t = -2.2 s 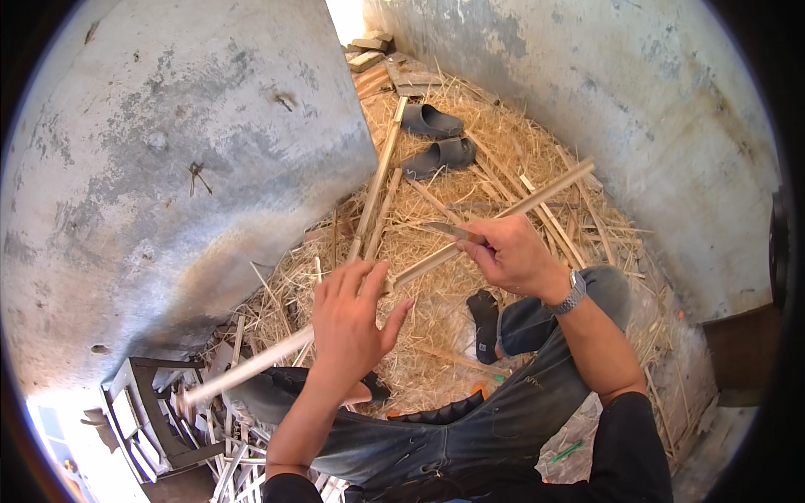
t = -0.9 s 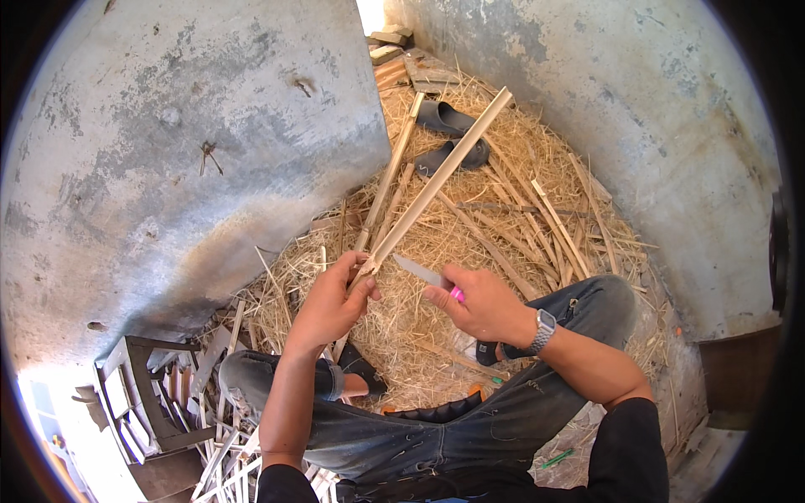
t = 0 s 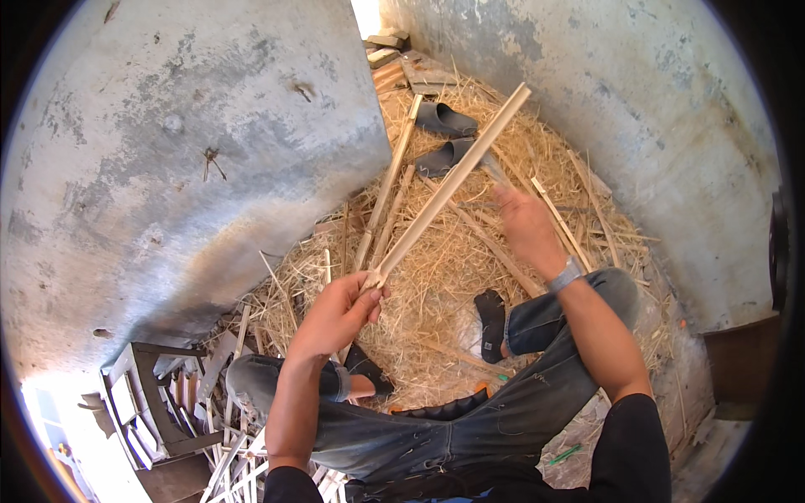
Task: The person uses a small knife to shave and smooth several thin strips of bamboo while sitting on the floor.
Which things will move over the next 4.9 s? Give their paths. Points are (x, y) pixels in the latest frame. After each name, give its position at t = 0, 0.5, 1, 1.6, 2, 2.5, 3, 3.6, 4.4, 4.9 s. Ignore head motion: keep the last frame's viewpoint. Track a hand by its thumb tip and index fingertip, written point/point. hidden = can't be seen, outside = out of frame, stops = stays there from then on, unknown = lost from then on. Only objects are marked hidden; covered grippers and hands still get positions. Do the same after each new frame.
long flat bamboo strip: (405, 243) (399, 230) (397, 231) (402, 224) (410, 229) (419, 247) (420, 246) (399, 245) (399, 240) (394, 247)
small knife with pink handle: (501, 180) (431, 263) (442, 240) (466, 217) (408, 265) (395, 296) (399, 286) (413, 248) (393, 270) (438, 216)
left hand: (380, 293)/(387, 295) (373, 272)/(381, 285) (371, 276)/(376, 297) (362, 257)/(373, 289) (364, 261)/(376, 297) (370, 271)/(375, 307) (375, 274)/(373, 303) (364, 276)/(360, 300) (366, 268)/(366, 289) (362, 272)/(362, 301)
right hand: (493, 195)/(501, 212) (425, 275)/(446, 284) (450, 220)/(462, 229) (458, 227)/(468, 243) (408, 272)/(433, 270) (398, 298)/(420, 290) (411, 277)/(435, 280) (416, 258)/(443, 268) (399, 271)/(429, 272) (444, 222)/(459, 230)

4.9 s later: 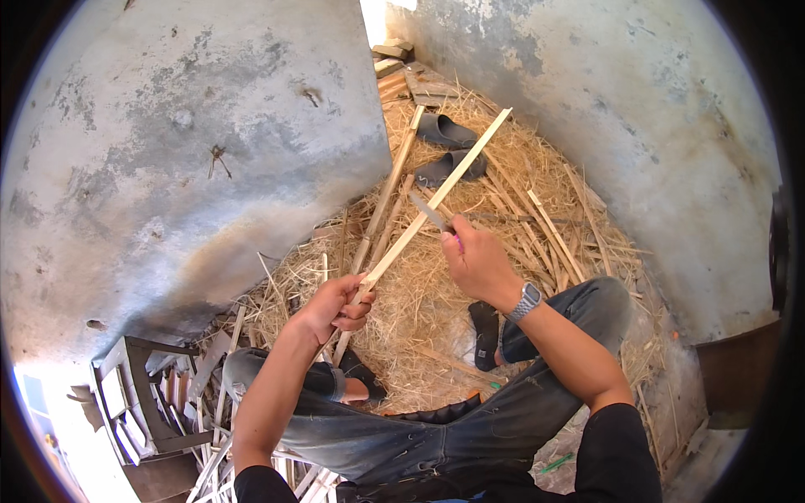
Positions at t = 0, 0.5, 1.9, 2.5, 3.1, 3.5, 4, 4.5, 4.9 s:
long flat bamboo strip: (395, 250) (399, 251) (363, 258) (381, 262) (371, 267) (366, 268) (367, 268) (372, 277) (362, 270)
small knife with pink handle: (439, 221) (409, 275) (428, 238) (400, 294) (410, 267) (510, 184) (395, 296) (505, 184) (397, 290)
left hand: (363, 273)/(362, 301) (364, 275)/(362, 302) (330, 290)/(344, 314) (346, 289)/(357, 313) (339, 295)/(347, 320) (329, 305)/(339, 333) (335, 300)/(345, 323) (335, 309)/(340, 334) (330, 303)/(339, 328)
right hand: (444, 227)/(458, 235) (410, 284)/(432, 287) (425, 255)/(444, 283) (400, 300)/(426, 309) (414, 268)/(438, 284) (505, 177)/(512, 218) (395, 303)/(423, 320) (490, 188)/(499, 227) (395, 297)/(421, 312)

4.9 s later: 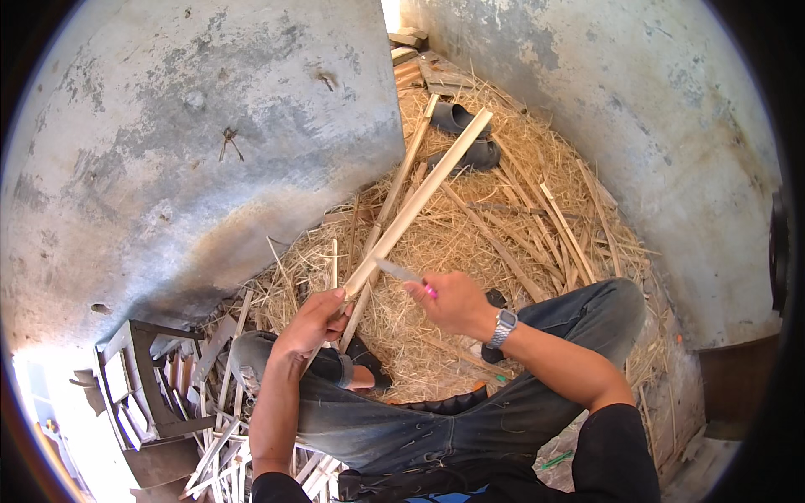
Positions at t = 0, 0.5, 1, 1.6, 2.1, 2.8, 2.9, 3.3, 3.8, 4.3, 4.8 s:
long flat bamboo strip: (376, 255) (386, 267) (379, 259) (379, 262) (382, 260) (380, 263) (376, 258) (387, 268) (385, 272) (377, 261) (378, 269)
small knife with pink handle: (410, 277) (517, 174) (405, 292) (419, 271) (414, 281) (484, 198) (456, 225) (384, 303) (387, 299) (465, 223) (460, 195)
left hand: (342, 288)/(350, 314) (347, 301)/(353, 326) (352, 293)/(353, 313) (353, 297)/(353, 317) (353, 295)/(353, 317) (344, 299)/(350, 326) (340, 292)/(345, 320) (345, 295)/(349, 322) (346, 300)/(340, 322) (340, 295)/(328, 316) (344, 300)/(332, 318)
right hand: (408, 284)/(434, 300) (502, 185)/(505, 221) (404, 300)/(429, 317) (423, 279)/(441, 290) (415, 287)/(437, 306) (483, 207)/(493, 239) (455, 232)/(468, 259) (388, 303)/(413, 310) (399, 294)/(409, 293) (457, 224)/(469, 252) (447, 223)/(463, 254)

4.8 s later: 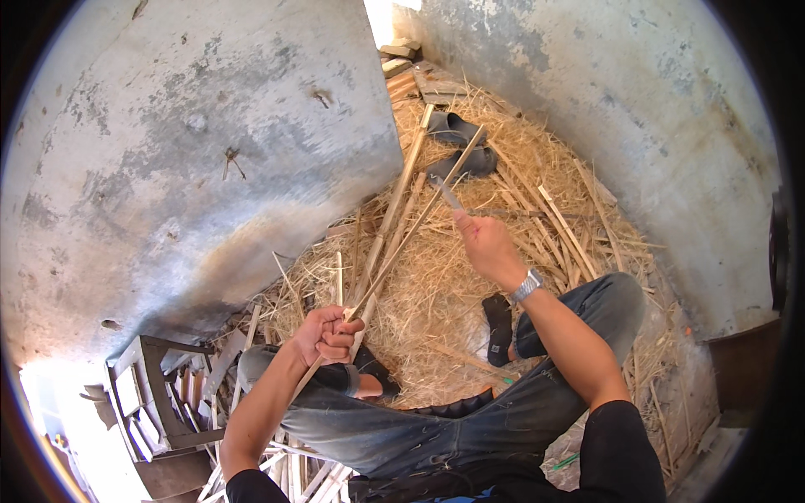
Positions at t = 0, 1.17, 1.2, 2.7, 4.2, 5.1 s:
long flat bamboo strip: (379, 278) (393, 285) (394, 281) (378, 276) (452, 405) (459, 396)
small knife with pink handle: (454, 202) (484, 189) (465, 209) (426, 270) (487, 376) (482, 383)
left hand: (348, 309)/(336, 326) (359, 313)/(363, 338) (357, 311)/(362, 336) (357, 312)/(359, 327) (419, 444)/(420, 446) (436, 442)/(440, 440)
right hand: (443, 230)/(460, 260) (481, 205)/(489, 238) (462, 224)/(473, 250) (422, 275)/(442, 295) (461, 374)/(461, 379) (476, 395)/(455, 388)

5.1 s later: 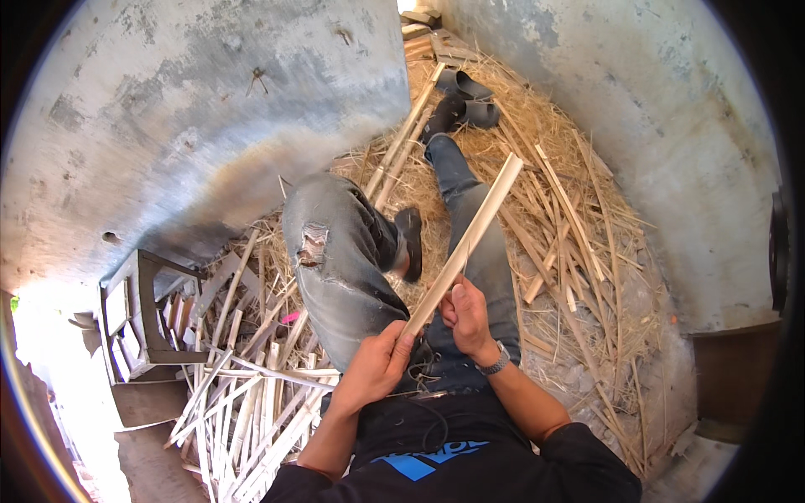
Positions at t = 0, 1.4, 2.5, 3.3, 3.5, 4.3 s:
long flat bamboo strip: (439, 288) (390, 271) (375, 289) (378, 271) (379, 272) (376, 281)
small knife with pink handle: (462, 275) (453, 210) (427, 259) (426, 265) (425, 267) (419, 275)
left hand: (412, 334)/(416, 338) (371, 299)/(363, 327) (351, 325)/(345, 343) (356, 305)/(349, 320) (358, 306)/(352, 318) (354, 315)/(345, 327)
right hand: (455, 285)/(436, 282) (454, 208)/(465, 234) (422, 262)/(442, 281) (424, 267)/(445, 290) (423, 272)/(444, 293) (415, 278)/(439, 298)

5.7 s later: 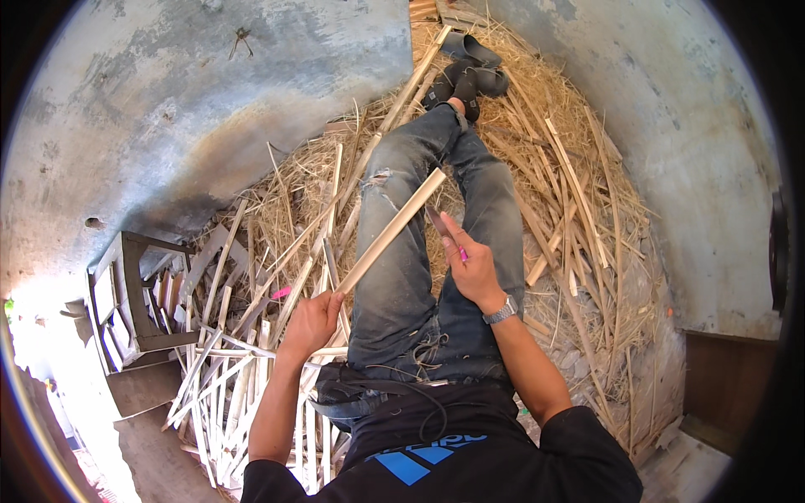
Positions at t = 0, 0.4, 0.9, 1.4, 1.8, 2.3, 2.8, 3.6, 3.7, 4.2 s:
long flat bamboo strip: (369, 258) (379, 254) (387, 244) (388, 259) (379, 275) stops
small knife with pink handle: (447, 233) (446, 235) (413, 258) (429, 243) (441, 203) (439, 201) (460, 171) (443, 216) (445, 219) (458, 202)
left hand: (340, 295)/(330, 313) (354, 285)/(342, 302) (369, 269)/(362, 290) (371, 276)/(361, 307) (360, 289)/(347, 315) stops
right hand: (446, 241)/(444, 216) (444, 242)/(445, 216) (422, 271)/(411, 245) (434, 251)/(429, 225) (439, 215)/(435, 193) (446, 204)/(437, 181) (461, 182)/(461, 159) (447, 224)/(444, 200) stops

